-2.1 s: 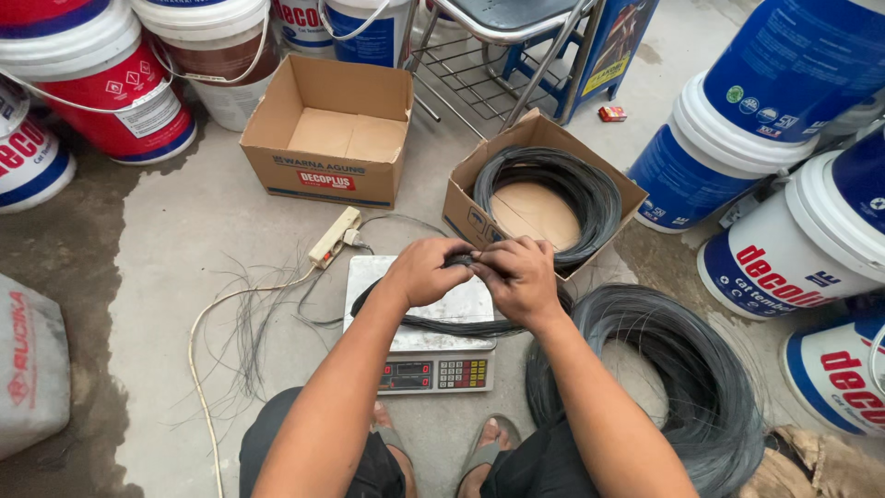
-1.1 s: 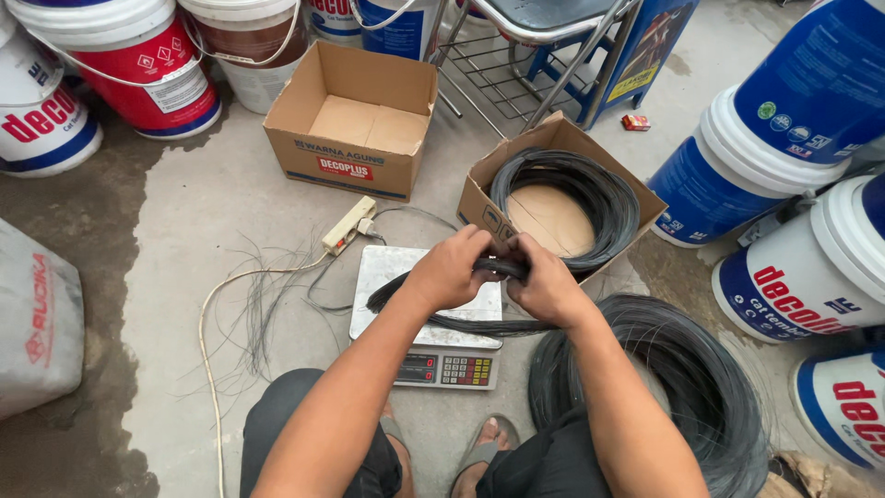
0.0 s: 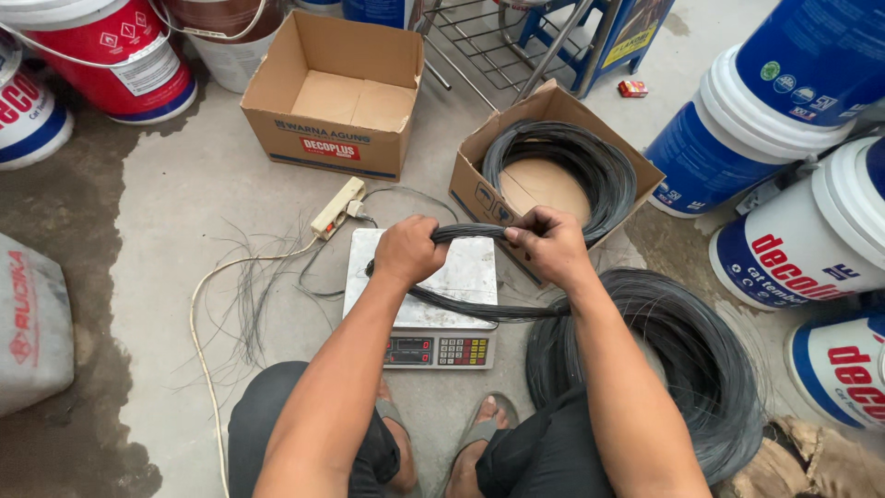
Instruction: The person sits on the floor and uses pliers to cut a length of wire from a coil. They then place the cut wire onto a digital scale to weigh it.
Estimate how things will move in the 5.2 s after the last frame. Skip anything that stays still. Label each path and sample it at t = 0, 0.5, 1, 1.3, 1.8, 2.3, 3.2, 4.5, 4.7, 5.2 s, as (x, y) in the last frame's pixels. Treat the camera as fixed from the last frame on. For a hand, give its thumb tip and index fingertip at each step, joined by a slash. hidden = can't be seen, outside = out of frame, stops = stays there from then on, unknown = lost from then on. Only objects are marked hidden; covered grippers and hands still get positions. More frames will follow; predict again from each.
small tied black wire coil: (477, 273) (483, 243) (520, 214) (553, 184) (578, 181) (559, 186) (556, 185) (555, 171) stops
left hand: (447, 239)/(430, 241) (401, 257)/(388, 253) (430, 188)/(407, 169) (450, 193)/(441, 182) (510, 174)/(482, 154) (510, 191)/(481, 163) (494, 183)/(481, 167) (577, 249)/(562, 215) (611, 298)/(594, 255) (798, 421)/(794, 419)
right hand: (509, 231)/(512, 229) (561, 259)/(577, 241) (629, 223)/(623, 234) (654, 224)/(650, 234) (653, 228)/(661, 232) (617, 225)/(631, 225) (609, 214)/(619, 214) (611, 264)/(638, 253) (632, 314)/(640, 290) (775, 412)/(793, 405)

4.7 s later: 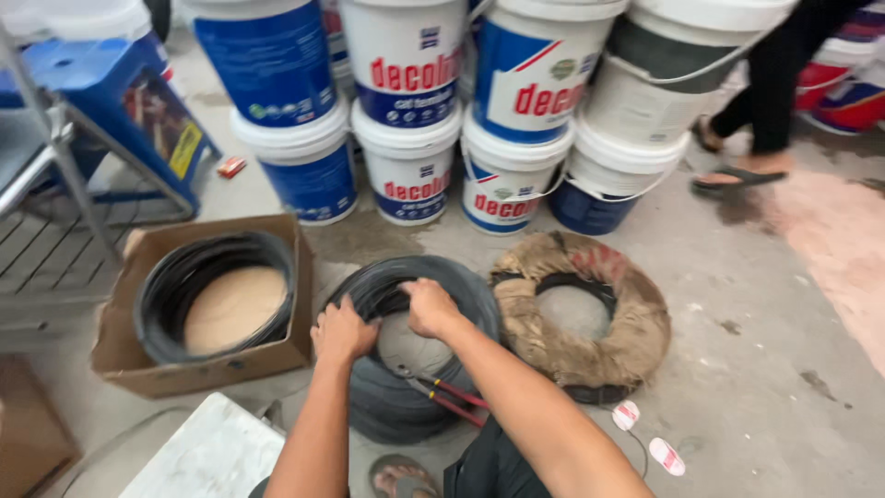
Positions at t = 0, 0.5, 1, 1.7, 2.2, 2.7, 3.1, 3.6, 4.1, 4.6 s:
red-handled pliers: (440, 391) (440, 391) (440, 391) (440, 391) (440, 391) (479, 379) (491, 408) (493, 352) (532, 327) (574, 314)
left hand: (382, 321)/(346, 298) (537, 299)/(538, 295) (535, 282)/(536, 285) (486, 316)/(484, 311) (434, 366)/(438, 341) (455, 372)/(448, 340) (472, 362)/(461, 325) (452, 319)/(456, 314) (467, 355)/(473, 307) (497, 401)/(480, 330)
right hand: (411, 312)/(403, 287) (533, 294)/(540, 275) (538, 291)/(545, 268) (504, 317)/(506, 291) (452, 369)/(452, 359) (467, 378)/(477, 356) (472, 413)/(483, 367) (510, 366)/(489, 345) (539, 339)/(512, 286) (555, 304)/(550, 296)

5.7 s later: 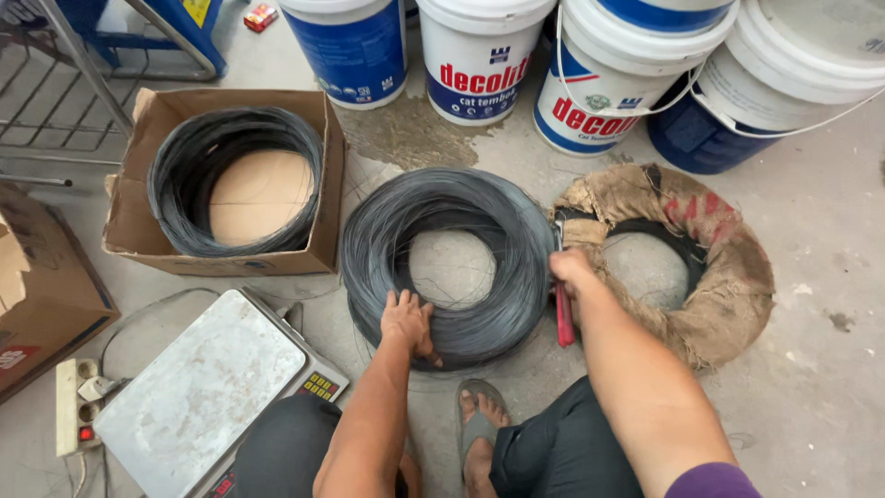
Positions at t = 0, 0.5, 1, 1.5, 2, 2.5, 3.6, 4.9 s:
red-handled pliers: (561, 284) (569, 273) (541, 277) (547, 311) (552, 302) stops
left hand: (444, 367)/(428, 309) (434, 346)/(446, 321) (431, 351)/(441, 315) (444, 348)/(422, 310) (426, 330)/(430, 302) (419, 337)/(426, 314) (385, 299)/(354, 303) (368, 278)/(353, 286)
right hand: (542, 262)/(548, 263) (553, 248)/(566, 253) (534, 268)/(548, 256) (549, 267)/(561, 263) (466, 276)/(469, 261) (424, 359)/(428, 319) (417, 327)/(420, 309) (395, 322)/(397, 305)

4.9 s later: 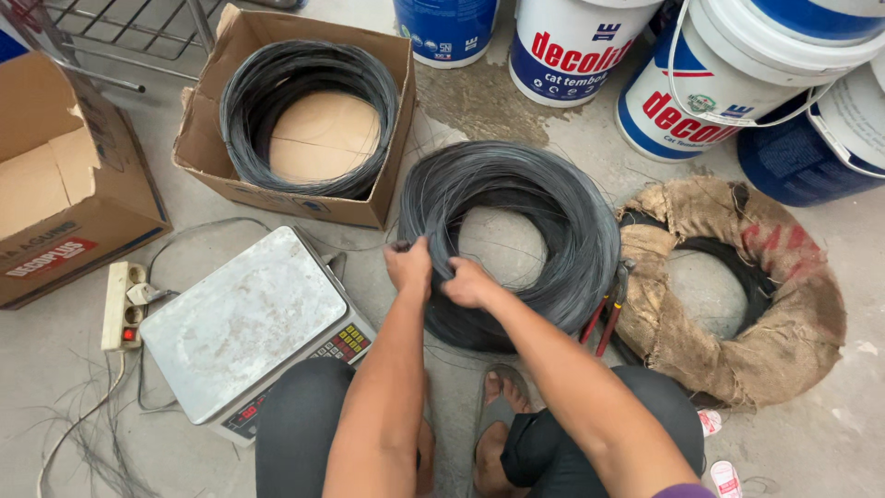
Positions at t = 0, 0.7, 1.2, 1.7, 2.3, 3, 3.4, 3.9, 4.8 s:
loose bundle of black wire loops: (477, 228) (496, 224) (530, 188) (523, 208) (513, 221) (529, 215) (517, 219) (520, 225) (520, 228)
left hand: (424, 238)/(405, 244) (463, 205)/(434, 208) (515, 122)/(514, 168) (521, 141)/(511, 188) (452, 158)/(372, 144) (457, 165)/(439, 166) (466, 226)/(450, 227) (445, 267)/(376, 291) (428, 272)/(398, 270)
right hand: (442, 287)/(445, 271) (442, 268)/(449, 271) (452, 266)/(457, 256) (526, 223)/(564, 197) (506, 199)/(509, 222) (537, 191)/(533, 205) (519, 184)/(515, 206) (534, 207)/(532, 228) (524, 212)/(522, 230)

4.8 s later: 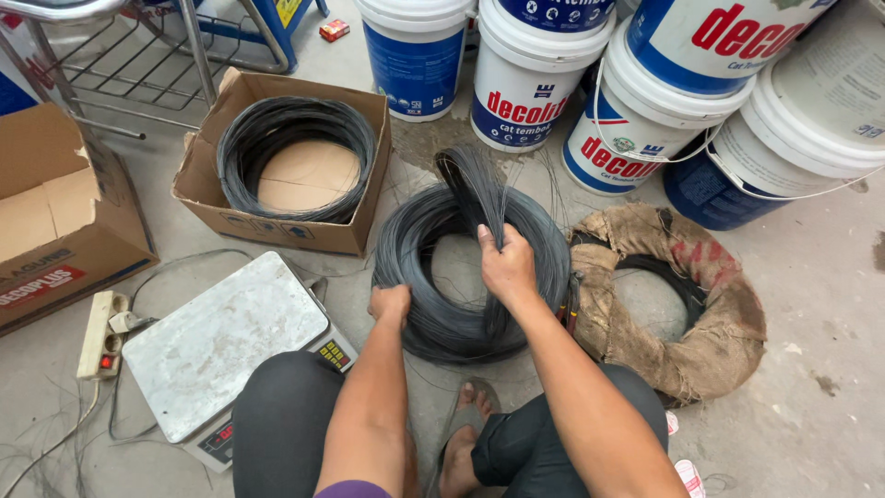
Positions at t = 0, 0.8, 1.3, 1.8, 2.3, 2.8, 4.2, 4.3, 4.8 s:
loose bundle of black wire loops: (484, 235) (484, 228) (482, 228) (492, 229) (521, 221) (511, 207) (520, 225) (525, 235) (500, 232)
left hand: (408, 289)/(381, 290) (452, 215)/(433, 226) (530, 170)/(493, 181) (550, 205)/(508, 160) (458, 233)/(402, 237) (529, 154)/(518, 166) (554, 218)/(529, 243) (567, 239)/(544, 261) (501, 285)/(496, 282)
right hand: (486, 221)/(486, 238) (511, 206)/(509, 224) (509, 210)/(513, 214) (486, 238)/(490, 232) (514, 214)/(528, 221) (477, 219)/(495, 209) (527, 193)/(597, 167) (549, 193)/(616, 169) (570, 134)/(559, 166)

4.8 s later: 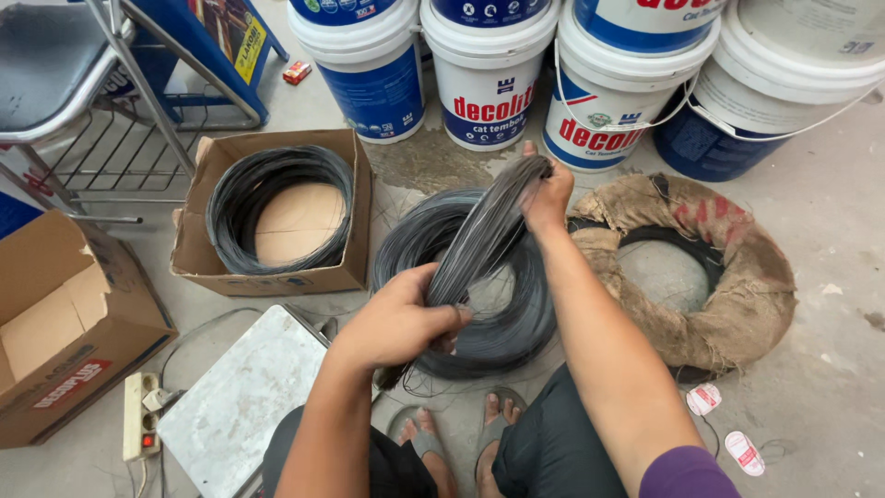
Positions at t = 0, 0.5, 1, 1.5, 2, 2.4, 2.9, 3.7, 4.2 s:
red-handled pliers: (557, 338) (557, 338) (557, 338) (557, 338) (575, 308) (578, 305) (576, 301) (563, 295) (574, 271)
loose bundle of black wire loops: (467, 256) (466, 250) (451, 252) (416, 264) (422, 247) (420, 223) (412, 222) (428, 243) (443, 246)
left hand: (468, 318)/(462, 316) (424, 325)/(416, 324) (455, 254)/(440, 245) (387, 219)/(388, 247) (398, 197)/(399, 228) (391, 184)/(397, 215) (386, 188)/(394, 215) (433, 196)/(428, 223) (436, 203)/(433, 228)
right hand: (523, 138)/(520, 172) (542, 135)/(542, 171) (454, 195)/(477, 213) (474, 224)/(519, 137) (577, 286)/(584, 281) (578, 318)/(600, 316) (574, 312)/(589, 317) (548, 282)/(564, 286) (561, 264)/(574, 260)

